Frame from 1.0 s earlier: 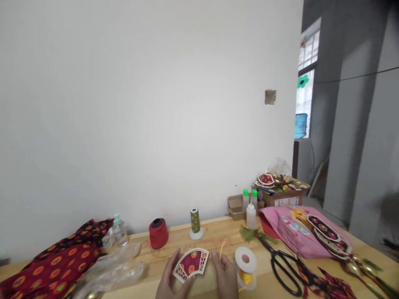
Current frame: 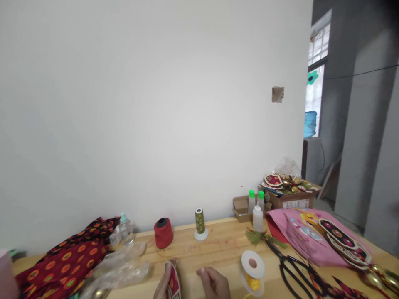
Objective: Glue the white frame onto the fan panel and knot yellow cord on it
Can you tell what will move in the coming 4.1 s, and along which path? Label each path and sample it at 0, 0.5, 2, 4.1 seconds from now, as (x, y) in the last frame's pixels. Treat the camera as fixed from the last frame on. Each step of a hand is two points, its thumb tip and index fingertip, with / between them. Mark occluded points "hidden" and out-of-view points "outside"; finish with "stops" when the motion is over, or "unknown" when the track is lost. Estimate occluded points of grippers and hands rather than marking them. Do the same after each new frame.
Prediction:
red fan panel with white frame: (174, 281) (176, 289) (181, 297) (174, 295)
white spool of yellow cord: (252, 272) (252, 272) (252, 272) (256, 264)
yellow cord: (248, 295) (188, 293) (187, 291) outside
left hand: (176, 263)/(178, 258) (180, 268)/(187, 263) (188, 269)/(189, 260) outside
right hand: (202, 269)/(196, 276) (192, 292)/(185, 298) outside/(190, 288) (256, 262)/(251, 244)

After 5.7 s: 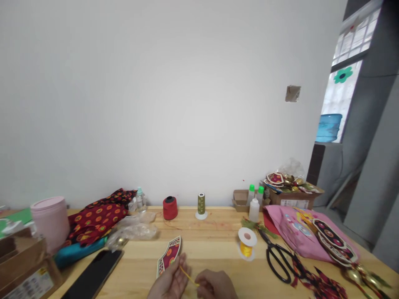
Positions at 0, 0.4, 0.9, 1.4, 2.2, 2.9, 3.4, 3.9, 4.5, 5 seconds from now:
red fan panel with white frame: (172, 259) (177, 250) (181, 253) (179, 251) (177, 253) (176, 256) stops
yellow cord: (188, 277) (197, 276) (200, 275) (189, 277) (185, 271) (184, 270) (188, 273) (189, 273) stops
right hand: (202, 290)/(194, 286) (216, 286)/(210, 287) (218, 270)/(215, 267) outside (194, 260)/(186, 263) (186, 263)/(190, 258) (189, 264)/(184, 264) (189, 261)/(188, 262) (191, 263)/(187, 261) (196, 262)/(185, 256)

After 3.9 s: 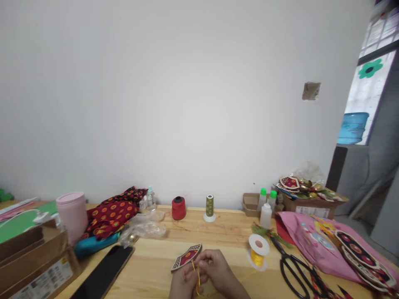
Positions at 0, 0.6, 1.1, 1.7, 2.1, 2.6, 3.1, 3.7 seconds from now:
red fan panel with white frame: (186, 257) (189, 258) (187, 259) (190, 260) (191, 258) (199, 257) (208, 258) (200, 248)
yellow cord: (198, 277) (199, 278) (200, 276) (203, 284) (201, 266) (210, 248) (205, 278) (208, 277)
left hand: (206, 268)/(204, 258) (202, 269)/(205, 269) (202, 263)/(204, 272) (207, 268)/(209, 278) (202, 265)/(205, 265) (208, 270)/(207, 276) (208, 264)/(210, 276) (205, 253)/(205, 248)
right hand: (197, 263)/(197, 264) (199, 266)/(196, 264) (204, 266)/(193, 258) (200, 267)/(198, 260) (214, 238)/(219, 237) (226, 210)/(232, 211) (226, 217)/(230, 216) (237, 272)/(238, 267)

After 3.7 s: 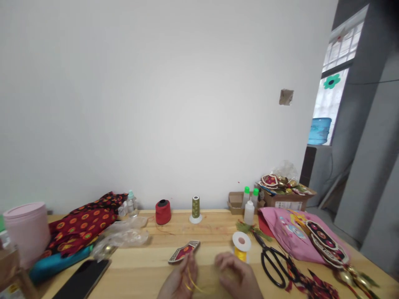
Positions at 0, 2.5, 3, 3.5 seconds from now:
red fan panel with white frame: (185, 252) hidden hidden (95, 279)
white spool of yellow cord: (241, 248) (231, 212) (232, 218) (232, 218)
yellow cord: (192, 281) hidden hidden outside
right hand: (220, 271)/(221, 266) (231, 204)/(233, 201) (260, 237)/(260, 237) (272, 256)/(271, 252)

